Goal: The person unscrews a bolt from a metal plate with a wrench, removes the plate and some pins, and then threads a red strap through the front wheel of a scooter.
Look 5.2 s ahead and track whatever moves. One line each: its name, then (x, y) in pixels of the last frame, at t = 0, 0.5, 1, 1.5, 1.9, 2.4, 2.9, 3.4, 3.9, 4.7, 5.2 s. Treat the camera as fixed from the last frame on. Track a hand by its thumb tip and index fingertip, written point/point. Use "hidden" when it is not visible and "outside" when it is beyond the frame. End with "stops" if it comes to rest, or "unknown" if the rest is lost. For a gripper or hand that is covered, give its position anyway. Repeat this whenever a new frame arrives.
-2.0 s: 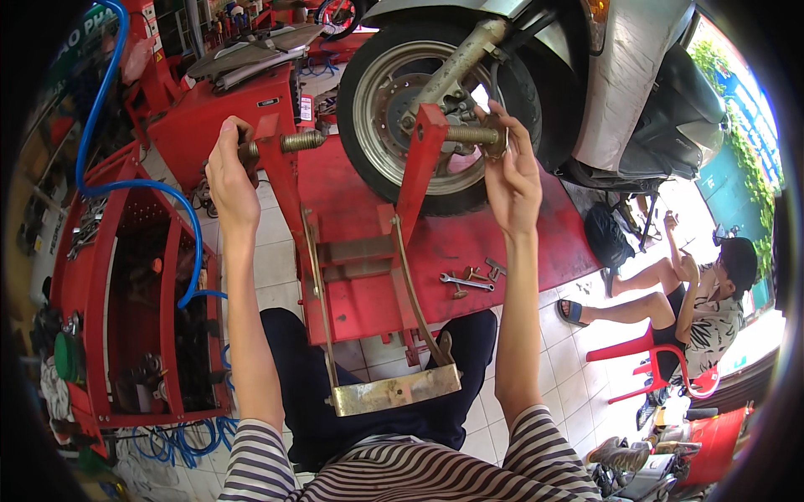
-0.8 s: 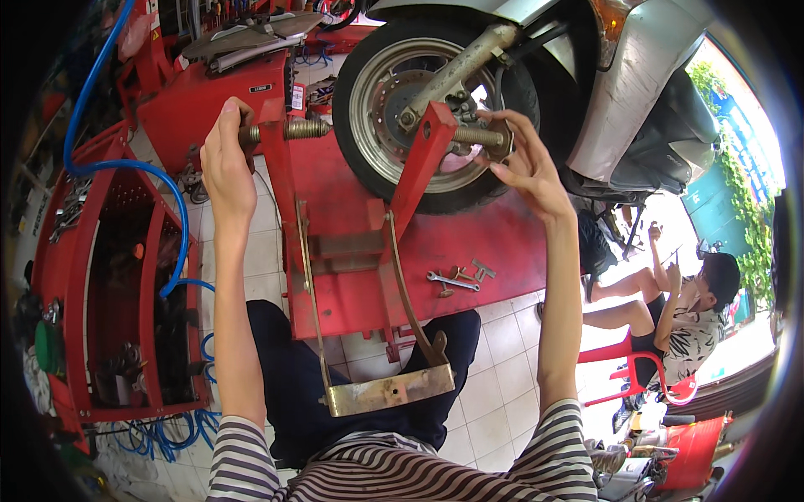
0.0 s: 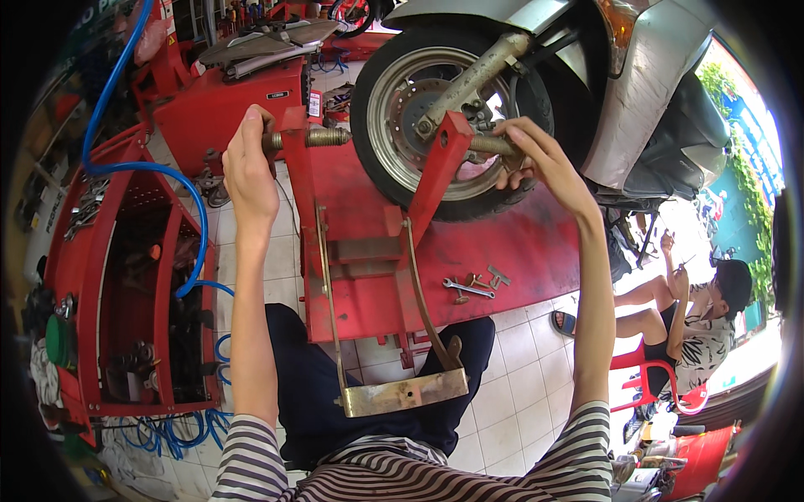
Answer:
pointed threaded metal screw with disc knob: (306, 138) (306, 141) (309, 139) (307, 139) (306, 139) (302, 140) (307, 139) (286, 134) (281, 134) (297, 138) (292, 137)
left hand: (246, 113)/(271, 133) (246, 114)/(267, 137) (249, 112)/(272, 132) (243, 114)/(269, 136) (244, 115)/(273, 135) (241, 114)/(271, 135) (245, 115)/(273, 131) (231, 112)/(262, 118) (228, 113)/(257, 116) (237, 112)/(269, 126) (235, 115)/(263, 122)
right hand: (514, 139)/(499, 136) (502, 154)/(494, 137) (490, 164)/(500, 137) (494, 130)/(492, 138) (537, 140)/(490, 142) (513, 153)/(504, 129) (508, 160)/(502, 125) (504, 146)/(492, 127) (519, 127)/(483, 137) (517, 146)/(497, 134) (492, 171)/(506, 122)

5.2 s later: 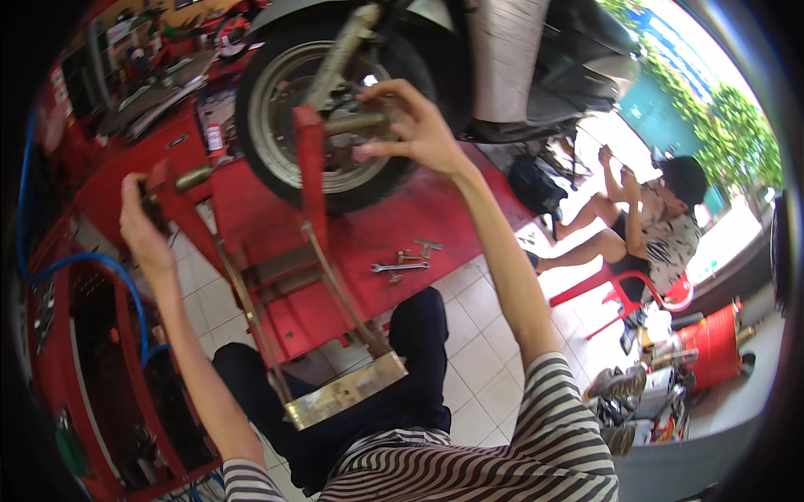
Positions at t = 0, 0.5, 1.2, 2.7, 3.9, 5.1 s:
threaded metal screw pin with disc knob: (359, 123) (356, 122) hidden (367, 280) (363, 287) (363, 287)
left hand: (124, 186)/(151, 182) (122, 182)/(150, 177) (116, 181)/(142, 168) (140, 200)/(148, 178) (153, 211)/(144, 184) (133, 186)/(156, 207)
right hand: (368, 147)/(368, 95) (360, 122)/(360, 97) (385, 243)/(377, 239) (367, 295)/(375, 286) (307, 121)/(294, 139) (309, 121)/(300, 138)

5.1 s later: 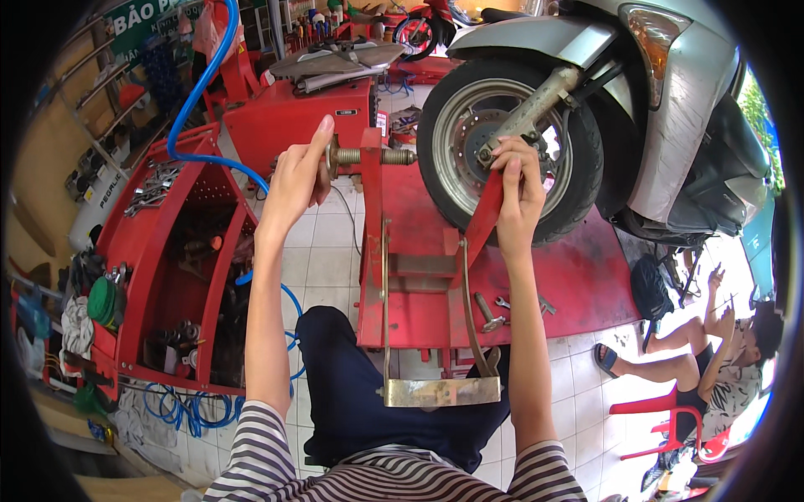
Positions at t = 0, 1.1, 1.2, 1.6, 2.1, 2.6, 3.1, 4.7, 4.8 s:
pointed threaded metal screw with disc knob: (369, 156) (370, 155) (369, 156) (368, 156) (369, 156) (363, 154) (343, 151) (351, 154) (351, 154)
left hand: (326, 132)/(335, 161) (328, 125)/(340, 166) (328, 128)/(340, 160) (329, 131)/(329, 169) (333, 152)/(338, 143) (334, 163)/(335, 136) (303, 157)/(307, 133) (324, 168)/(322, 130) (324, 167)/(322, 128)

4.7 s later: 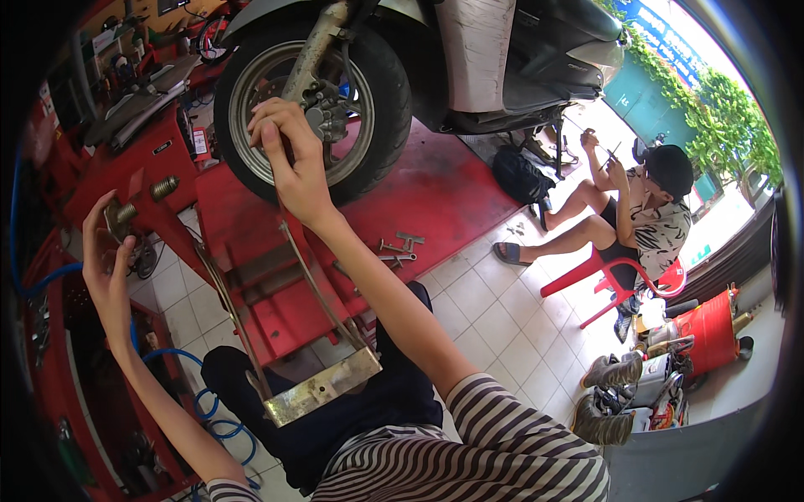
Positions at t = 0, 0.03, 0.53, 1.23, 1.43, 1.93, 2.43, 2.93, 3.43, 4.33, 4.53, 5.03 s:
left hand: (122, 233)/(108, 197) (122, 232)/(108, 196) (112, 202)/(124, 204) (118, 221)/(116, 189) (113, 222)/(122, 208) (111, 218)/(120, 200) (114, 229)/(109, 208) (125, 239)/(131, 219) (131, 244)/(119, 213) (123, 230)/(111, 193) (128, 240)/(112, 204) (126, 235)/(115, 205)

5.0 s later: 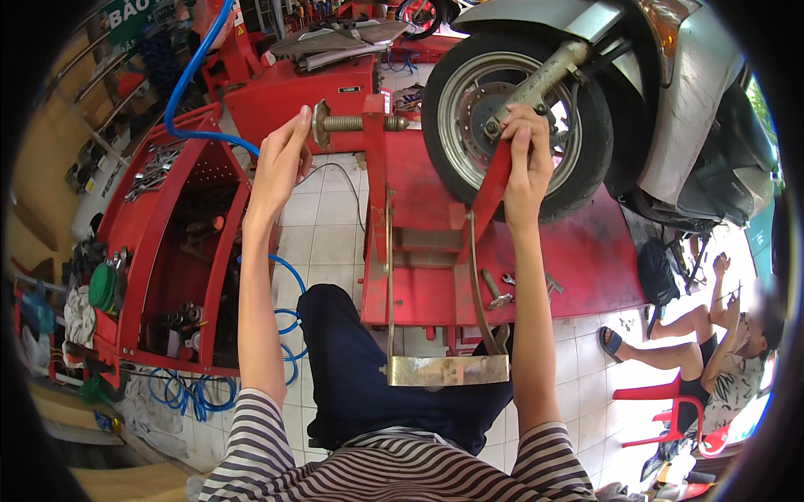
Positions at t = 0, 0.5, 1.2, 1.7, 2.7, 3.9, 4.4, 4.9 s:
left hand: (322, 142)/(319, 112) (315, 119)/(330, 110) (319, 131)/(311, 95) (322, 145)/(313, 96) (315, 129)/(318, 99) (323, 140)/(311, 97) (323, 135)/(320, 103) (317, 153)/(312, 113)

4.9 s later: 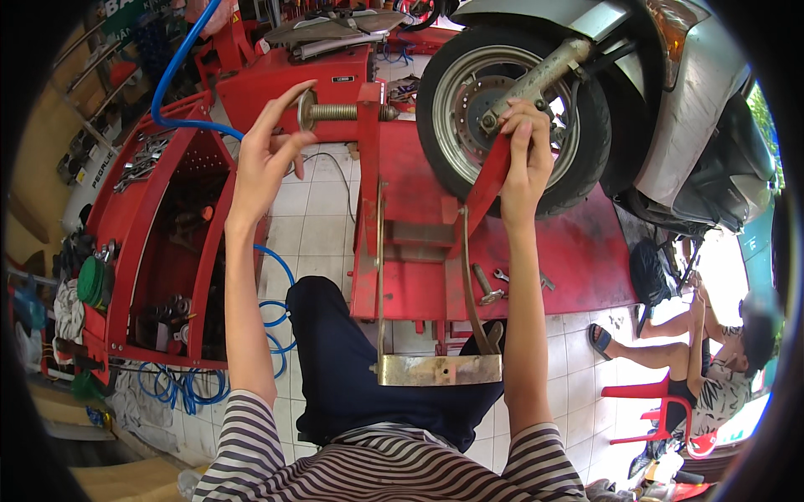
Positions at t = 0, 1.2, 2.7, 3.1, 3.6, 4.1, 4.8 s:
left hand: (309, 143)/(305, 101) (315, 137)/(308, 90) (301, 130)/(303, 92) (268, 106)/(306, 101) (293, 119)/(298, 96) (301, 132)/(291, 91) (285, 109)/(305, 95)

